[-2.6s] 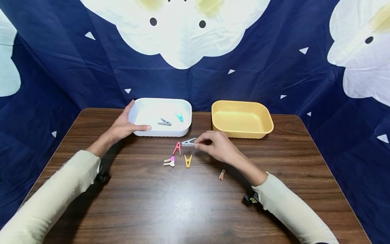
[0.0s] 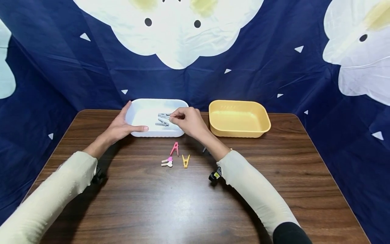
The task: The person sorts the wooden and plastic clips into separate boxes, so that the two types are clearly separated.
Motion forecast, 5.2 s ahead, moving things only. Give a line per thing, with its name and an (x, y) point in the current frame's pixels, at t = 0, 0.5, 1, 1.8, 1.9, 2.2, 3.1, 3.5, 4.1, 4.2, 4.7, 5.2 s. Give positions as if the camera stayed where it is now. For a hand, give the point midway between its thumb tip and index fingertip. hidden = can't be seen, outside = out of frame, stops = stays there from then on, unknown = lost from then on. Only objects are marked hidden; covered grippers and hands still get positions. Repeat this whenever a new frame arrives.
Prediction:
right hand: (164, 118) (162, 115) (161, 112) (162, 112) (162, 112) (161, 113) (162, 118) (160, 123) (162, 129) (163, 130) (169, 135) (172, 142)

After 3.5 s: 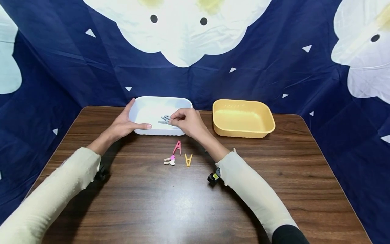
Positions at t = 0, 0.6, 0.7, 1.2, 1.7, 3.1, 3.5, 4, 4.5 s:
right hand: (164, 121) (166, 127) (167, 129) (172, 134) (175, 140) (185, 159) stops

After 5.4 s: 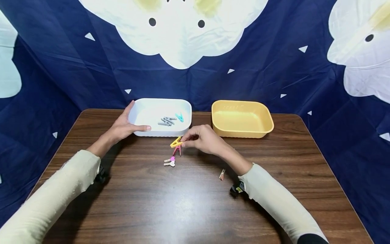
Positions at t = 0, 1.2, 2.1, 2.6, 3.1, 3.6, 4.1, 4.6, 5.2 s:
yellow plastic clothespin: (176, 143) (172, 120) (169, 115) (166, 112) (161, 110) (155, 108) (151, 109) (155, 122) (155, 122)
right hand: (176, 145) (172, 121) (168, 116) (165, 113) (160, 112) (154, 110) (150, 110) (151, 110) (152, 113)

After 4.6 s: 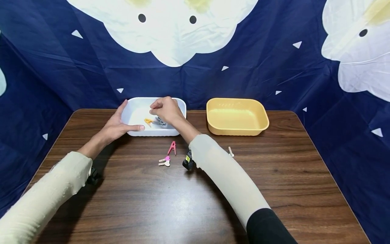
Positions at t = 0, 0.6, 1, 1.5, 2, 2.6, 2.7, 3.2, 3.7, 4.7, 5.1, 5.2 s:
right hand: (144, 110) (146, 112) (145, 114) (149, 116) (153, 120) (160, 124) (162, 124) (169, 126) (176, 129) (183, 156) (180, 174) (179, 177)

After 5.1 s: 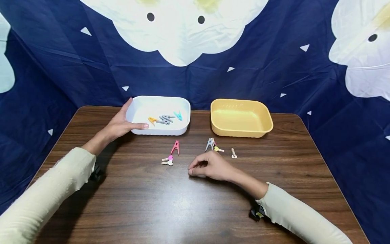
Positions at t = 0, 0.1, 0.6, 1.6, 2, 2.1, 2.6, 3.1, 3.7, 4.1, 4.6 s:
gray plastic clothespin: (210, 144) (210, 144) (210, 144) (210, 144) (210, 144) (210, 144) (210, 144) (204, 150) (197, 154) (192, 148) (190, 139)
right hand: (184, 174) (183, 176) (182, 177) (205, 154) (209, 152) (209, 151) (207, 154) (205, 153) (199, 153) (195, 148) (193, 141)

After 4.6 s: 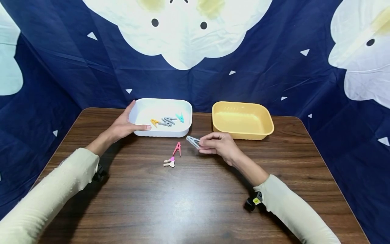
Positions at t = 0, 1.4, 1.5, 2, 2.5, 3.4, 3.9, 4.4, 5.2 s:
gray plastic clothespin: (193, 141) (182, 127) (182, 126) (180, 119) (176, 114) (165, 109) (160, 107) (155, 103) (153, 118)
right hand: (195, 142) (183, 127) (183, 125) (182, 119) (178, 114) (166, 110) (159, 106) (154, 103) (148, 103)

